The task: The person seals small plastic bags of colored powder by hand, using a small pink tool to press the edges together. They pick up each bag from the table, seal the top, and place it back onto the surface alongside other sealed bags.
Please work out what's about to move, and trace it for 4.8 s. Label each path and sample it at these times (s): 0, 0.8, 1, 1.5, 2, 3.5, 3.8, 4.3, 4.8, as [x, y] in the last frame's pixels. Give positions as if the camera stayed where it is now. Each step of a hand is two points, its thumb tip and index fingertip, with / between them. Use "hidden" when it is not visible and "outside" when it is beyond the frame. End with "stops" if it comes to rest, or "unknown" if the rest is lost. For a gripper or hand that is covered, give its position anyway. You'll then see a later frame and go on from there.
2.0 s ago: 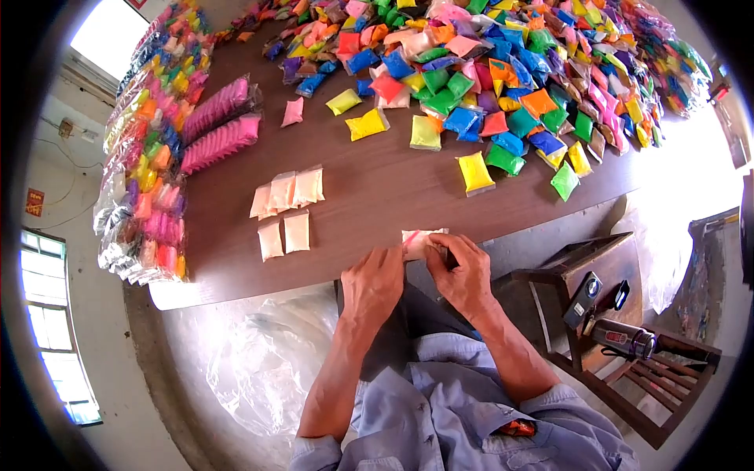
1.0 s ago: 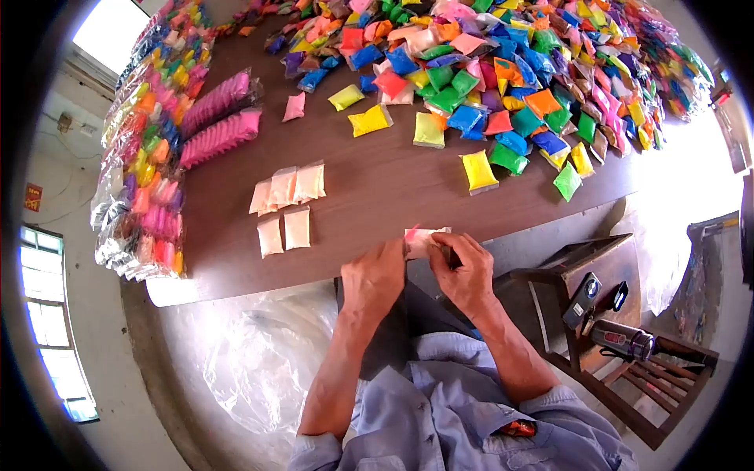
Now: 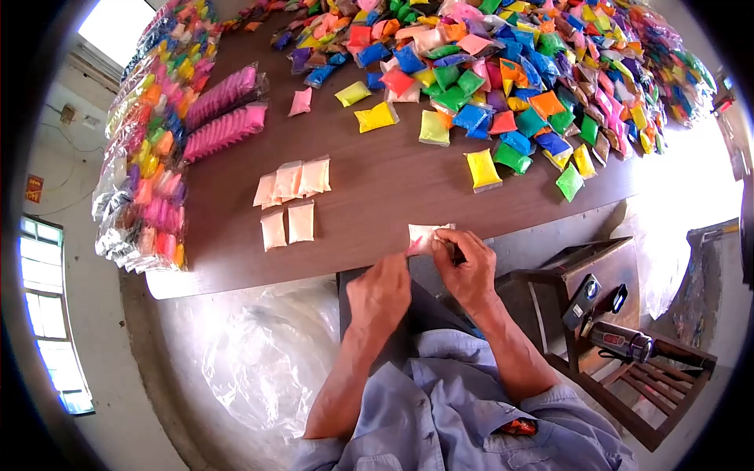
peach powder bag: [428, 238] [415, 230] [413, 231] [415, 226] [414, 224] [407, 231] stops
small pink tool: [413, 246] [385, 245] [405, 253] [410, 236] hidden [391, 237] [397, 233] [387, 224] [401, 235]
left hand: [398, 261]/[398, 261] [378, 262]/[375, 258] [397, 267]/[397, 261] [393, 253]/[393, 254] [397, 256]/[397, 243] [382, 250]/[382, 247] [391, 244]/[389, 244] [381, 233]/[380, 232] [388, 246]/[386, 247]
right hand: [438, 243]/[442, 235] [437, 248]/[436, 239] [435, 252]/[430, 243] [435, 255]/[422, 244] [427, 251]/[420, 241] [416, 243]/[409, 217] stops

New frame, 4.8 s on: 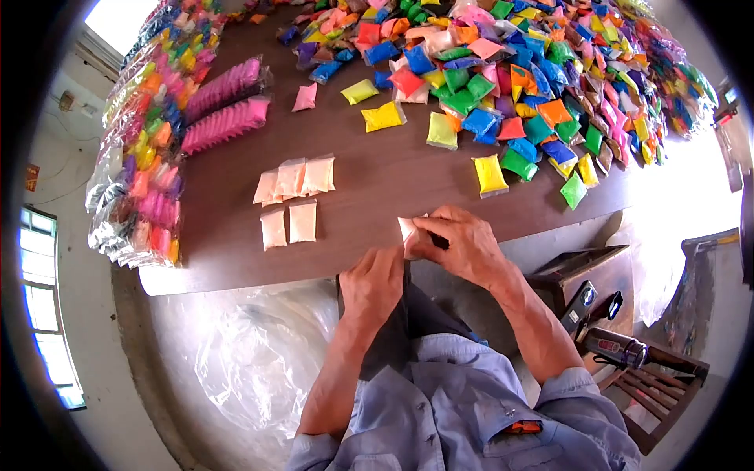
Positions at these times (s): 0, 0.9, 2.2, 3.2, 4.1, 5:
peach powder bag: [412, 235] [414, 237] [412, 235] [412, 232] [359, 232] [336, 219]
small pink tool: [408, 239] [398, 224] [399, 238] [212, 232] stops
left hand: [393, 249]/[392, 250] [391, 237]/[390, 238] [386, 244]/[384, 244] [213, 240]/[212, 242] stops
right hand: [420, 251]/[419, 223] [417, 247]/[427, 209] [418, 249]/[419, 218] [410, 273]/[401, 231] [355, 228]/[359, 220] [339, 239]/[332, 218]

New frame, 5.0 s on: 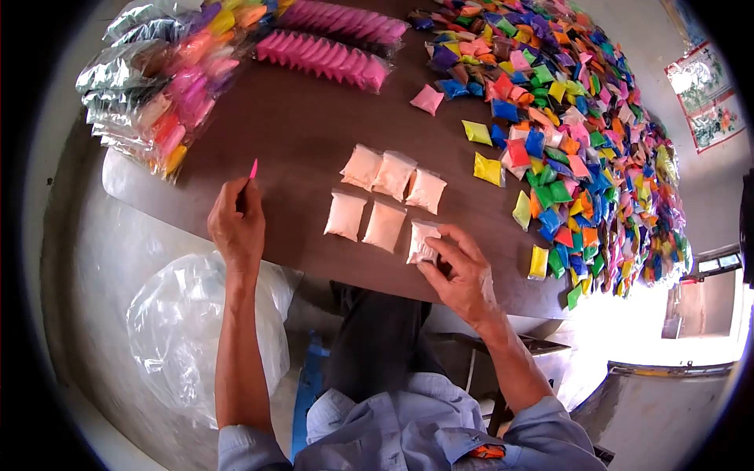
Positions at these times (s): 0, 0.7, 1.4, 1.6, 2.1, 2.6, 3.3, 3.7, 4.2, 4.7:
small pink tool: [253, 171] [266, 168] [275, 173] [277, 174] [272, 174] [271, 173] [273, 174] [275, 172] [276, 170] [273, 163]
right hand: [425, 264]/[429, 242] [453, 270]/[466, 250] [474, 283]/[485, 268] stops

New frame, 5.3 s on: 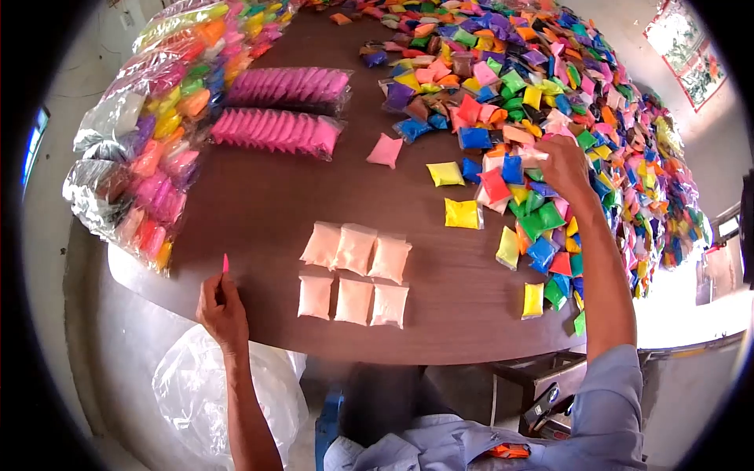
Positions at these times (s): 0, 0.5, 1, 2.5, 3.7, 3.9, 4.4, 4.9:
small pink tool: [225, 265] [230, 262] [244, 293] stops
peach powder bag: [533, 157] [539, 254] [468, 323] [464, 315] [479, 308] [481, 310] [469, 315] [462, 320]
left hand: [222, 278]/[223, 279] [228, 278]/[225, 279] [287, 329]/[281, 324] [473, 320]/[464, 324] [479, 326]/[463, 335] [483, 332]/[470, 334] [474, 327]/[463, 329] [468, 324]/[462, 330]
right hand: [546, 159]/[540, 147] [553, 259]/[548, 249] [484, 337]/[492, 329] [489, 328]/[486, 318] [502, 320]/[498, 318] [505, 321]/[502, 322] [499, 329]/[494, 325] [490, 332]/[490, 326]

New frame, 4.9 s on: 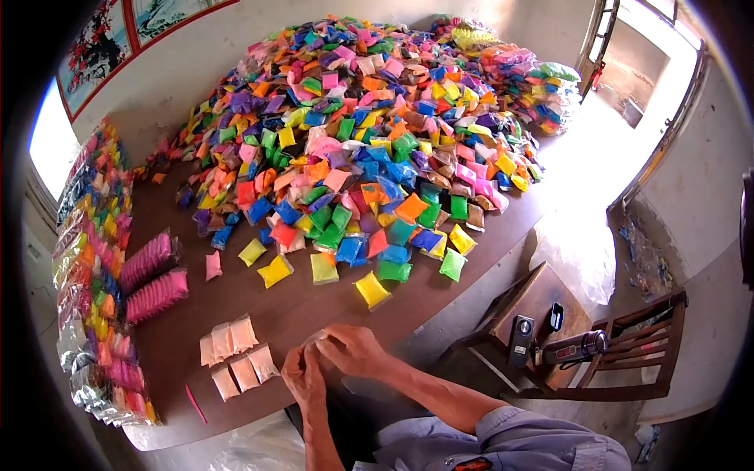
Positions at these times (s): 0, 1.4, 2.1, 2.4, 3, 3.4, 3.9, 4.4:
peach powder bag: [316, 344] [321, 329] [321, 334] [319, 340] [322, 351] stops
right hand: [322, 343]/[325, 338] [327, 328]/[331, 326] [328, 329]/[328, 329] [328, 333]/[328, 330] stops

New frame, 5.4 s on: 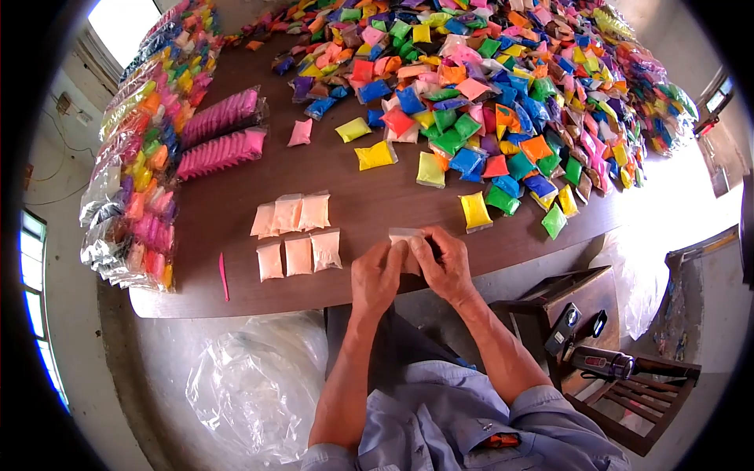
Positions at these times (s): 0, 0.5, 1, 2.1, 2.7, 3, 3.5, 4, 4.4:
peach powder bag: [404, 247] [403, 253] [404, 254] [410, 243] [411, 241] [412, 232] [414, 235] [417, 239] [410, 247]
right hand: [416, 239]/[416, 238] [414, 244]/[415, 243] [414, 245]/[414, 241] [422, 236]/[420, 235] [426, 234]/[424, 235] [429, 231]/[424, 234] [426, 232]/[423, 232] [433, 230]/[427, 228] [425, 236]/[419, 235]

